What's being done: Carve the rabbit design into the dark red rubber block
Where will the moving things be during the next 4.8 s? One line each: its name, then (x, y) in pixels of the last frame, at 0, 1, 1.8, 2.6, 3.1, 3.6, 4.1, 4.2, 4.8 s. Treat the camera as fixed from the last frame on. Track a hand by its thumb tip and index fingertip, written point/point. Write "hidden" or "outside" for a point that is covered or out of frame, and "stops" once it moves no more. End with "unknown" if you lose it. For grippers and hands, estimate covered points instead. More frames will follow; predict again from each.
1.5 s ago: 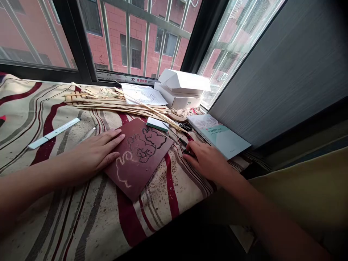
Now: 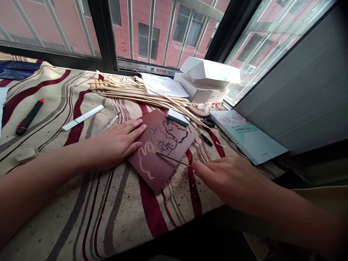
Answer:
left hand: (142, 141)/(144, 127) (142, 142)/(144, 127) (142, 143)/(143, 127) (135, 142)/(145, 127) stops
right hand: (212, 174)/(201, 178) (208, 173)/(197, 175) (207, 172)/(198, 174) (196, 171)/(200, 179) (194, 165)/(195, 173) (194, 163)/(201, 175) (195, 164)/(199, 173) (195, 164)/(200, 173) (198, 166)/(202, 175)

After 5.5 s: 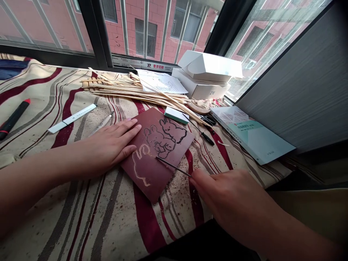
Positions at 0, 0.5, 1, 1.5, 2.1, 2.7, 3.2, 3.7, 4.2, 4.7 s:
black-handled carving file with blunt tip: (186, 174) (184, 174) (185, 172) (186, 176) (184, 173) (179, 172) (180, 170) (179, 169) stops
right hand: (200, 181)/(202, 194) (200, 181)/(200, 192) (202, 180)/(201, 191) (207, 187)/(202, 197) (199, 180)/(200, 191) (203, 186)/(200, 194) (204, 181)/(201, 188) (202, 182)/(198, 188) (200, 181)/(193, 183) (199, 184)/(191, 185)

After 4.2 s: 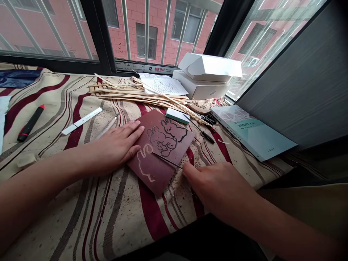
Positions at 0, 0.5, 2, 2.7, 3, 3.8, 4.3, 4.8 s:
black-handled carving file with blunt tip: (179, 167) (179, 167) (183, 164) (184, 165) (185, 165) (186, 167) (180, 166) (188, 159)
right hand: (201, 178)/(194, 180) (200, 180)/(193, 181) (200, 168)/(199, 178) (203, 173)/(199, 179) (200, 170)/(199, 178) (203, 175)/(197, 180) (207, 176)/(196, 179) (199, 161)/(192, 164)

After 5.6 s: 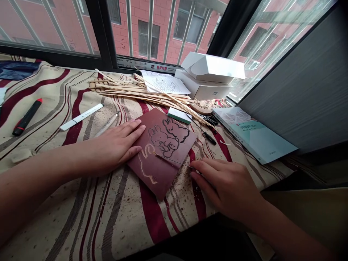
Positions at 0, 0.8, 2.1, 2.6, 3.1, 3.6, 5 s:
black-handled carving file with blunt tip: (186, 166) (187, 167) (190, 172) (190, 169) (192, 139) (193, 142) (193, 142)
black-handled carving file with pointed tip: (203, 133) (203, 133) (203, 133) (203, 133) (202, 142) (201, 154) (187, 164)
right hand: (194, 169)/(192, 171) (200, 170)/(203, 181) (209, 184)/(204, 192) (201, 177)/(205, 189) (202, 134)/(201, 135) (206, 153)/(199, 152) (194, 165)/(196, 172)

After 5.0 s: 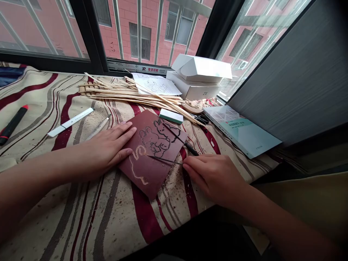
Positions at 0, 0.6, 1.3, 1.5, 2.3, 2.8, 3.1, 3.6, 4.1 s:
black-handled carving file with pointed tip: (178, 163) (180, 166) (176, 168) (179, 165) (184, 167) (185, 166) (186, 167) (180, 165) (178, 165)
right hand: (186, 164)/(189, 171) (190, 167)/(194, 178) (196, 171)/(195, 180) (198, 167)/(196, 176) (201, 167)/(199, 177) (205, 166)/(202, 178) (207, 167)/(204, 179) (208, 169)/(204, 180) (207, 169)/(205, 183)

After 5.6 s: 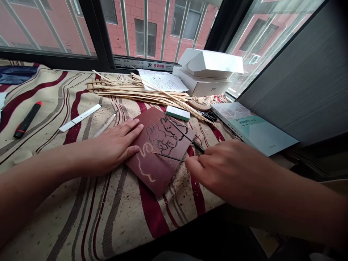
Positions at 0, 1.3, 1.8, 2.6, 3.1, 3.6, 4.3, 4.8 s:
black-handled carving file with pointed tip: (183, 161) (165, 114) (142, 130) (139, 140) (143, 140) (146, 140) (146, 143) hidden
left hand: (138, 146)/(142, 127) (134, 146)/(142, 126) (142, 149)/(142, 133) (141, 149)/(139, 139) (142, 147)/(142, 134) (143, 148)/(142, 134) (142, 148)/(143, 133) (141, 150)/(143, 127)
right hand: (207, 164)/(207, 177) (156, 76)/(166, 92) (120, 87)/(127, 98) (98, 98)/(113, 111) (104, 96)/(117, 110) (106, 93)/(118, 108) (111, 97)/(120, 110) unknown

